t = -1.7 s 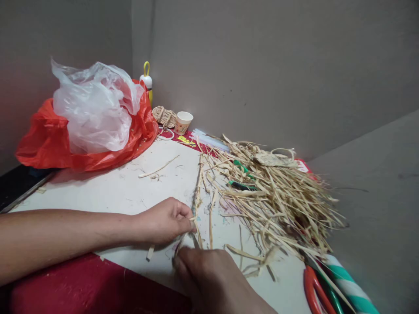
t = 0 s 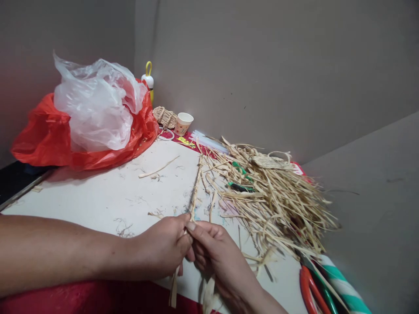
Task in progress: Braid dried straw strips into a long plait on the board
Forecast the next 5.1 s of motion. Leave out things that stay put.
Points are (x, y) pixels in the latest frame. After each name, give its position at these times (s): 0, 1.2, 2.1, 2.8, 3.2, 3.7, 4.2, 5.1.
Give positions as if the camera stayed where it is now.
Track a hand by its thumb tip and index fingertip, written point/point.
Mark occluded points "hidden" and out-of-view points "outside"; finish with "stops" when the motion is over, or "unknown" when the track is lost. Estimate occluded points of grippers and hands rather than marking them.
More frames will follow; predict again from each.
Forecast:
braided straw plait: (193, 202) (193, 207) (195, 209) (195, 205) (194, 208) (195, 210) (197, 209) (194, 211)
left hand: (194, 243)/(196, 248) (192, 228)/(186, 237) (198, 233)/(188, 240) (197, 229)/(192, 243) (186, 230)/(180, 241) (191, 237)/(187, 252) (192, 253)/(198, 251) (192, 230)/(184, 240)
right hand: (189, 221)/(192, 251) (189, 228)/(186, 245) (180, 242)/(182, 261) (192, 225)/(195, 245) (191, 226)/(196, 245) (190, 226)/(197, 246) (192, 228)/(197, 241) (187, 234)/(189, 245)

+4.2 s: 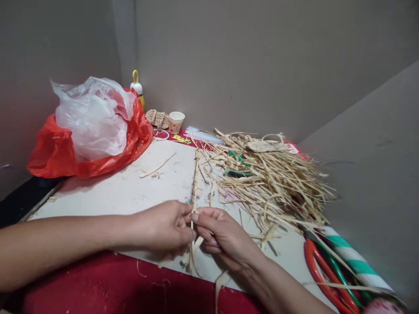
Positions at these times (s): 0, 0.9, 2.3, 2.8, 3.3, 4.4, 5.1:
left hand: (193, 235)/(200, 234) (193, 216)/(187, 226) (195, 222)/(184, 226) (198, 222)/(188, 227) (197, 222)/(186, 227) (200, 221)/(187, 228) (196, 222)/(186, 227)
right hand: (191, 213)/(197, 225) (187, 219)/(191, 230) (187, 236)/(186, 244) (230, 181)/(228, 201) (276, 128)/(275, 141) (285, 187)/(275, 184) (282, 188)/(287, 196)

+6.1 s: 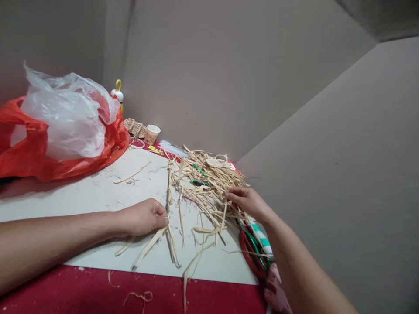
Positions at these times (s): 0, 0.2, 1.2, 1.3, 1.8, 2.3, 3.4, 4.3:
long dried straw strip: (224, 216) (223, 206) (209, 219) (209, 227) (192, 266) (193, 270) (191, 276) (198, 279)
left hand: (171, 224)/(160, 228) (170, 225)/(160, 228) (170, 222)/(160, 227) (170, 222)/(162, 227) (173, 222)/(164, 227) (175, 221)/(164, 227) (174, 220)/(165, 227) (174, 222)/(169, 231)
right hand: (223, 193)/(225, 200) (227, 186)/(226, 188) (202, 188)/(205, 194) (198, 193)/(200, 198) (174, 223)/(180, 238) (171, 227)/(171, 225) (170, 228)/(176, 237) (170, 222)/(173, 241)

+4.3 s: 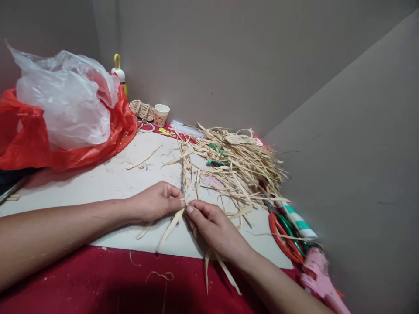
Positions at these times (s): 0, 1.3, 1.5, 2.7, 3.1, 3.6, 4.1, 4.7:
long dried straw strip: (221, 263) (217, 259) (214, 261) (209, 269) (214, 267) (220, 262) (227, 263) (224, 271)
left hand: (190, 206)/(186, 215) (185, 209)/(178, 219) (182, 212)/(183, 226) (185, 228)/(187, 230) (185, 210)/(188, 213) (184, 208)/(178, 219) (184, 209)/(177, 218) (184, 210)/(185, 225)
right hand: (186, 207)/(191, 225) (186, 205)/(201, 224) (186, 208)/(193, 226) (182, 208)/(192, 227) (184, 209)/(194, 225) (184, 212)/(188, 227) (183, 213)/(191, 229) (190, 213)/(191, 230)

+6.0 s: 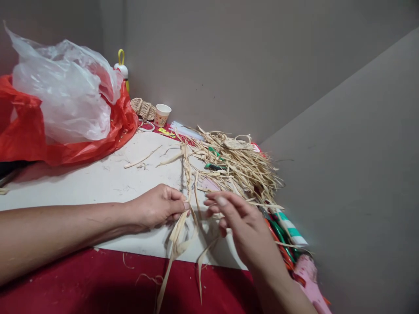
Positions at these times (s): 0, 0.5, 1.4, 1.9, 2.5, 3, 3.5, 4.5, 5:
left hand: (196, 206)/(182, 216) (187, 211)/(178, 223) (187, 227)/(189, 235) (181, 223)/(186, 221) (179, 216)/(180, 227) (182, 209)/(176, 224) (182, 215)/(176, 225) (197, 214)/(190, 225) (188, 221)/(186, 231)
right hand: (218, 199)/(208, 199) (186, 206)/(193, 225) (182, 209)/(191, 231) (182, 211)/(186, 227) (184, 212)/(184, 224) (184, 214)/(185, 230) (188, 220)/(194, 235) (208, 207)/(206, 221) (188, 211)/(195, 230)

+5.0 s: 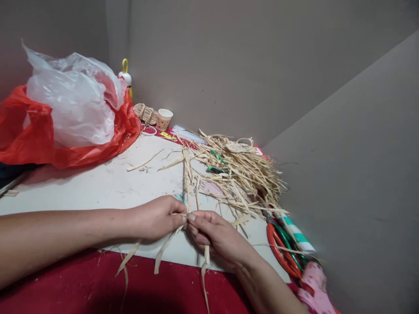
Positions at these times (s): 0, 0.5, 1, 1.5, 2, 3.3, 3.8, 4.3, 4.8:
left hand: (189, 223)/(187, 234) (187, 229)/(190, 243) (188, 240)/(191, 237) (187, 219)/(191, 226) (182, 221)/(177, 233) (188, 225)/(182, 239) (194, 224)/(189, 235) (188, 224)/(184, 239) (188, 234)/(191, 240)
right hand: (189, 214)/(196, 233) (186, 213)/(194, 241) (183, 219)/(196, 246) (188, 218)/(190, 233) (185, 225)/(190, 238) (180, 234)/(181, 249) (201, 214)/(196, 223) (189, 219)/(198, 241) (185, 220)/(197, 251)

